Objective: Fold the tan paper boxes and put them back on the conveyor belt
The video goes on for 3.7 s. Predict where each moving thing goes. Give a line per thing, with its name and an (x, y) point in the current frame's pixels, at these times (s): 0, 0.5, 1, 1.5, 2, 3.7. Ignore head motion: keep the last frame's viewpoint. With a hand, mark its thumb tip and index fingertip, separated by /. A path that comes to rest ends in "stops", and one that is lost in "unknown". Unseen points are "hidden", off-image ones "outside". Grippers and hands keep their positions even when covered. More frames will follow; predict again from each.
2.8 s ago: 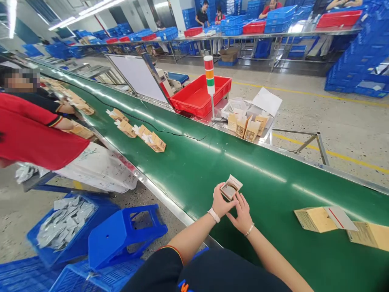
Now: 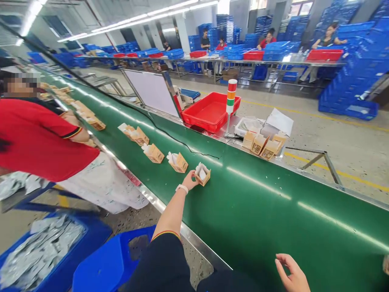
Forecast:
tan paper box: (202, 174) (236, 195) (273, 246) (275, 259) (285, 266) outside
tan paper box: (178, 162) (178, 162) (178, 162) (178, 162) (178, 162) (231, 196)
left hand: (201, 185)/(197, 172) (230, 201)/(234, 185) (258, 245)/(252, 226) (249, 251)/(255, 243) (262, 257)/(267, 253) (228, 202)/(219, 186)
right hand: (274, 259)/(273, 258) (259, 254)/(256, 255) (254, 251)/(254, 238) (249, 253)/(248, 241) (266, 260)/(266, 242) (246, 235)/(248, 218)

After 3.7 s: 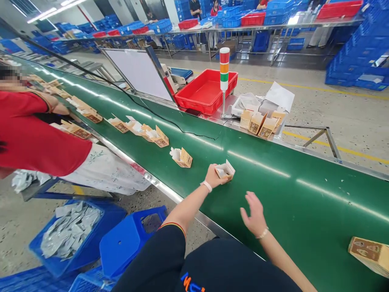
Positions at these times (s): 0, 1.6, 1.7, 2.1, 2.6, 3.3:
tan paper box: (225, 171) (292, 198) (311, 206) stops
tan paper box: (182, 157) hidden (206, 168) (236, 188) (242, 199) (257, 210)
right hand: (244, 208)/(246, 194) (278, 199)/(297, 197) (256, 201)/(264, 190) (234, 200)/(239, 185) (237, 212)/(236, 202) (254, 204)/(259, 202)

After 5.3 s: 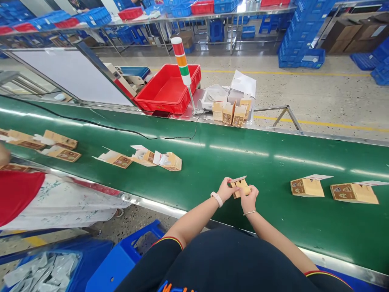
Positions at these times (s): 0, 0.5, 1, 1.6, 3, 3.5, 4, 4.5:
tan paper box: (239, 187) (247, 193) (276, 179) (342, 190) stops
tan paper box: (171, 161) (171, 161) (186, 163) (223, 176) (245, 185) (284, 174) (335, 186) (335, 186)
tan paper box: (145, 157) (145, 157) (145, 157) (145, 157) (145, 157) (192, 163) (225, 180) (241, 181)
left hand: (239, 188)/(232, 183) (227, 185)/(220, 180) (194, 169)/(182, 155) (208, 188)/(206, 178) (240, 181)/(235, 178) (202, 172)/(188, 166) (225, 192)/(227, 189) (234, 182)/(235, 187)
right hand: (240, 188)/(246, 189) (248, 192)/(258, 187) (264, 179)/(274, 172) (233, 197)/(233, 180) (239, 189)/(248, 184) (259, 180)/(266, 174) (228, 191)/(225, 184) (244, 186)/(242, 187)

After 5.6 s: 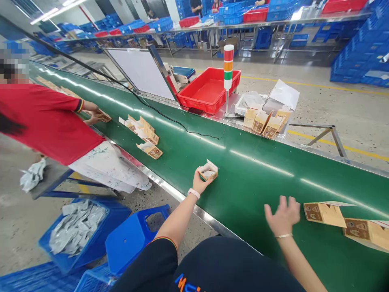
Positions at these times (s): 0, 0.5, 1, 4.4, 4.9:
tan paper box: (366, 233) (366, 233) (366, 233) outside hidden
tan paper box: (324, 213) (324, 213) (324, 213) outside hidden
tan paper box: (208, 171) (242, 198) (267, 211) outside hidden
left hand: (212, 180)/(201, 168) (233, 200)/(231, 203) (238, 199)/(235, 197) outside (268, 257)/(266, 241)
right hand: (266, 204)/(278, 195) (240, 203)/(241, 206) (241, 212)/(248, 205) outside unknown

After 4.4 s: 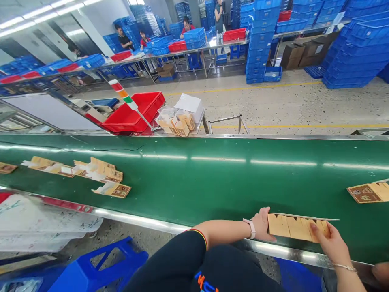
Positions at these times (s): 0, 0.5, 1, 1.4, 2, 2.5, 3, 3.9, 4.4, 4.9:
tan paper box: (278, 225) (248, 222) (214, 218) (183, 214) stops
tan paper box: (114, 190) (114, 190) (99, 184) (125, 190) (141, 193) (152, 194) (233, 215) (227, 222) stops
tan paper box: (109, 174) (109, 174) (109, 174) (109, 174) (109, 174) (109, 174) (116, 174) (140, 189) (150, 200) (166, 203)
left hand: (276, 247)/(268, 207) (194, 220)/(195, 210) (140, 186)/(125, 184) (179, 204)/(175, 192) (185, 197)/(183, 192) (181, 195)/(182, 195) (149, 183)/(137, 173) unknown

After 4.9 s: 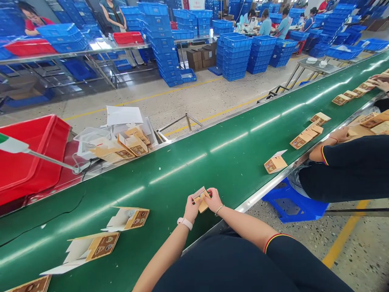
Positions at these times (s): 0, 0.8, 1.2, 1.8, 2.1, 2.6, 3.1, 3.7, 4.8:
tan paper box: (201, 200) (204, 190) (201, 180) stops
tan paper box: (131, 218) (131, 218) (152, 200) (185, 201) (188, 198) (217, 182) stops
tan paper box: (91, 247) (91, 247) (91, 247) (91, 247) (91, 247) (140, 207) (161, 213) (182, 201) (226, 177)
tan paper box: (30, 286) (30, 286) (30, 286) (30, 286) (30, 286) (30, 286) (30, 286) (30, 286) (133, 233)
left hand: (202, 198)/(196, 196) (161, 211)/(137, 216) (176, 200)/(159, 199) (193, 201)/(188, 198) (190, 203)/(184, 201) (168, 205)/(152, 202) (181, 225)/(175, 216) (188, 201)/(178, 197) (183, 220)/(183, 217)
right hand: (204, 198)/(206, 193) (212, 196)/(216, 187) (199, 202)/(196, 188) (196, 198)/(201, 193) (194, 206)/(200, 192) (205, 201)/(206, 187) (194, 215)/(186, 201) (190, 198)/(197, 191) (184, 219)/(184, 219)

